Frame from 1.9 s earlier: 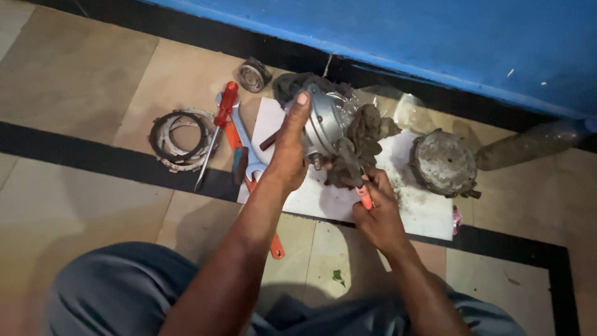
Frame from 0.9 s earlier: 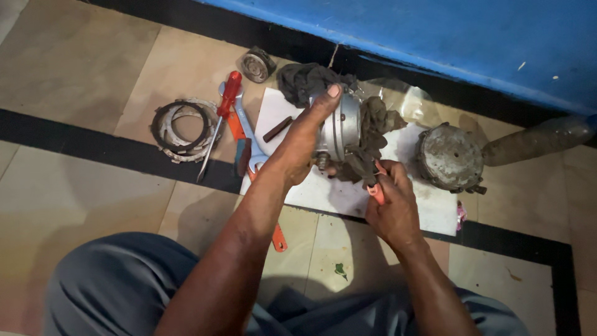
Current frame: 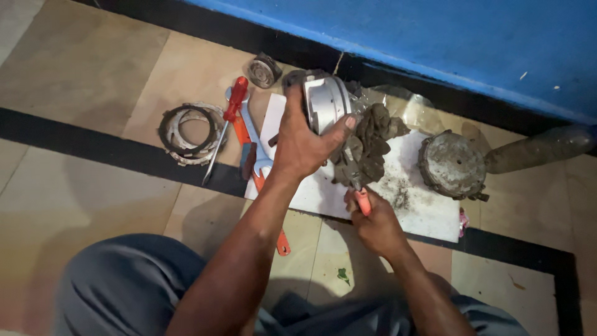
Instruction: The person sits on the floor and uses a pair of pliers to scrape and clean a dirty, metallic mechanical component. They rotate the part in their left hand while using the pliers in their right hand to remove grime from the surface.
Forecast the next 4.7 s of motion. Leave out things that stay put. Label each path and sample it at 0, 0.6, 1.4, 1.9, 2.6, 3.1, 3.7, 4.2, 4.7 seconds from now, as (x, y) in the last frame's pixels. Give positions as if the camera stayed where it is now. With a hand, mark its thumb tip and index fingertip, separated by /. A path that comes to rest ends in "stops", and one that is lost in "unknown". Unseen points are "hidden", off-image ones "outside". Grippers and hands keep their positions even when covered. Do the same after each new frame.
round silver metal housing: (326, 106) (329, 125) (332, 128) (319, 123) (323, 123) (324, 121) (329, 115) (309, 118) (328, 120)
orange-handled pliers: (359, 188) (366, 183) (365, 186) (370, 175) (362, 182) (360, 186) (353, 187) (378, 176) (377, 175)
left hand: (349, 118)/(310, 82) (313, 102)/(329, 98) (325, 102)/(327, 103) (311, 107)/(308, 95) (315, 106)/(313, 92) (324, 111)/(304, 101) (353, 139)/(310, 83) (276, 99)/(308, 98) (296, 96)/(341, 113)
right hand: (352, 207)/(347, 203) (366, 204)/(355, 178) (364, 205)/(370, 173) (366, 201)/(362, 190) (361, 202)/(353, 186) (357, 206)/(357, 196) (346, 207)/(344, 203) (375, 198)/(368, 176) (378, 199)/(368, 173)

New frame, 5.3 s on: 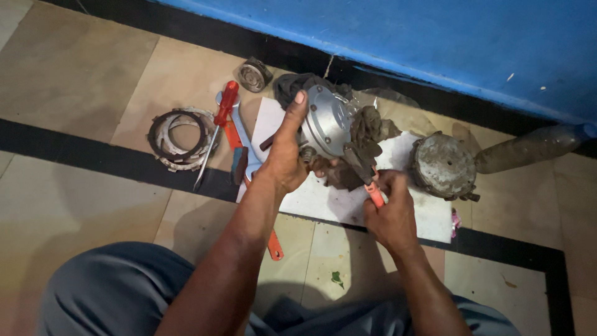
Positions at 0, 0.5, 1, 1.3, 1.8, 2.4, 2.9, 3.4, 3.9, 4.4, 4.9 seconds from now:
round silver metal housing: (326, 121) (327, 121) (329, 118) (301, 118) (322, 130) (316, 129) (317, 131) (319, 133) (309, 130) (309, 124) (314, 123)
orange-handled pliers: (370, 181) (366, 184) (361, 185) (354, 178) (391, 169) hidden hidden (415, 183) (351, 178) stops
left hand: (296, 97)/(335, 114) (323, 116)/(321, 88) (344, 142)/(320, 83) (271, 102)/(308, 113) (295, 108)/(332, 125) (282, 106)/(323, 122) (277, 107)/(319, 114) (271, 110)/(320, 118) (300, 114)/(300, 109) (309, 113)/(296, 103) (319, 115)/(300, 103)
right hand: (371, 196)/(382, 176) (366, 201)/(366, 174) (357, 206)/(356, 185) (359, 205)/(370, 199) (376, 186)/(379, 168) (396, 198)/(407, 182) (380, 206)/(386, 184) (394, 198)/(396, 181) (345, 197)/(346, 177) (344, 196)/(344, 184) (346, 197)/(357, 186)

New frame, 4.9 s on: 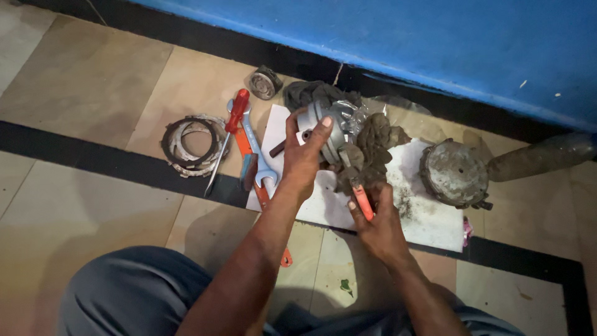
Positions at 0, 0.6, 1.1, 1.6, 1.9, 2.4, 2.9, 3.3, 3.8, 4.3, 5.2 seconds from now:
round silver metal housing: (321, 131) (327, 123) (335, 128) (315, 124) (323, 122) (329, 116) (319, 117) (327, 131) (330, 130) (318, 114) (329, 134)
orange-handled pliers: (357, 187) (356, 192) (354, 188) (364, 183) (366, 184) (363, 187) (370, 178) (368, 186) (363, 187) (348, 191) (364, 185)
left hand: (327, 123)/(308, 111) (359, 145)/(314, 97) (363, 161)/(328, 106) (327, 120)/(303, 101) (335, 122)/(312, 100) (358, 136)/(317, 94) (345, 129)/(308, 97) (322, 118)/(314, 107) (334, 121)/(319, 106) (347, 133)/(303, 94) (320, 116)/(310, 111)
right hand: (353, 204)/(365, 193) (345, 208)/(342, 205) (358, 223)/(353, 201) (367, 215)/(353, 186) (368, 214)/(355, 186) (357, 210)/(353, 201) (370, 214)/(358, 184) (374, 207)/(363, 185) (369, 211)/(362, 196) (356, 223)/(346, 208) (365, 206)/(359, 187)

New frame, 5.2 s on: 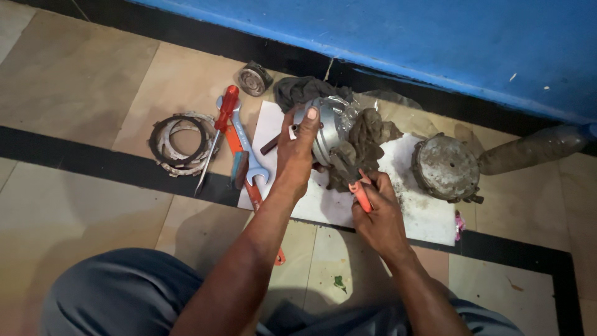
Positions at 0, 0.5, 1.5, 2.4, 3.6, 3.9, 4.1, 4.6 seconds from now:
round silver metal housing: (320, 131) (321, 130) (314, 122) (324, 135) (313, 117) (320, 130) (330, 133) (334, 139)
left hand: (311, 113)/(301, 108) (324, 119)/(305, 114) (342, 140)/(299, 98) (320, 114)/(298, 119) (343, 137)/(302, 96) (300, 110)/(302, 106) (310, 113)/(310, 111) (320, 115)/(306, 117)
right hand: (358, 203)/(351, 184) (356, 209)/(356, 199) (349, 227)/(338, 203) (361, 208)/(355, 191) (363, 217)/(350, 193) (366, 206)/(358, 183) stops

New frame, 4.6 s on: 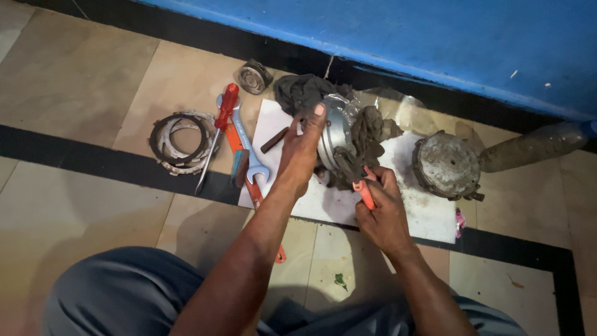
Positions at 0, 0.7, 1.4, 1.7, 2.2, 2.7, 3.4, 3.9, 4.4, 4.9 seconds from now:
round silver metal housing: (333, 136) (335, 138) (335, 139) (335, 139) (334, 142) (328, 143) (306, 123) (304, 121) (319, 126) (305, 122)
orange-handled pliers: (360, 181) (364, 181) (365, 182) (364, 182) (365, 181) (364, 182) (346, 182) (348, 182) (341, 188) (347, 181)
left hand: (319, 112)/(305, 115) (320, 114)/(322, 110) (318, 114)/(322, 114) (319, 113)/(320, 114) (321, 115)/(318, 119) (325, 117)/(316, 123) (331, 123)/(294, 106) (330, 122)/(293, 107) (346, 145)/(308, 103) (323, 120)/(291, 101)
right hand: (364, 203)/(356, 182) (368, 201)/(360, 179) (368, 201)/(360, 181) (369, 202)/(360, 180) (372, 201)/(362, 180) (364, 193)/(360, 185) (343, 215)/(335, 200) (346, 214)/(335, 202) (332, 202)/(327, 211) (352, 219)/(336, 195)

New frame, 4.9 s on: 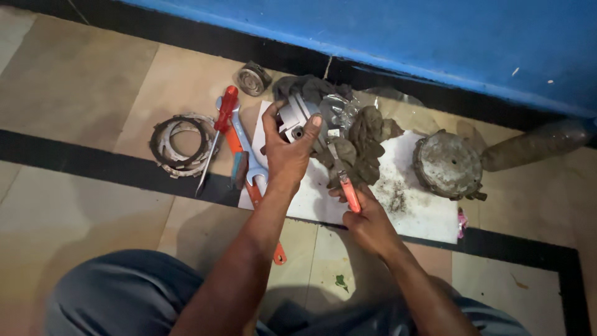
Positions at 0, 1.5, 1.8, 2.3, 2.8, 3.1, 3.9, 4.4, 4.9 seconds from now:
round silver metal housing: (301, 121) (301, 117) (308, 135) (314, 142) (317, 145) (307, 126) (328, 138) (316, 128) (319, 137)
orange-handled pliers: (344, 180) (371, 165) (349, 171) (347, 174) (347, 179) (346, 178) (363, 173) (354, 175) (351, 175)
left hand: (319, 119)/(287, 101) (316, 117)/(286, 95) (295, 110)/(277, 116) (311, 109)/(289, 124) (322, 117)/(295, 130) (332, 120)/(287, 111) (324, 105)/(312, 108) (326, 109)/(297, 106) (323, 107)/(300, 117)
right hand: (350, 218)/(334, 194) (366, 202)/(361, 178) (353, 206)/(345, 183) (352, 208)/(346, 195) (347, 204)/(343, 191) (338, 200)/(338, 185) (362, 200)/(356, 184) (350, 208)/(340, 187) (351, 202)/(346, 194)

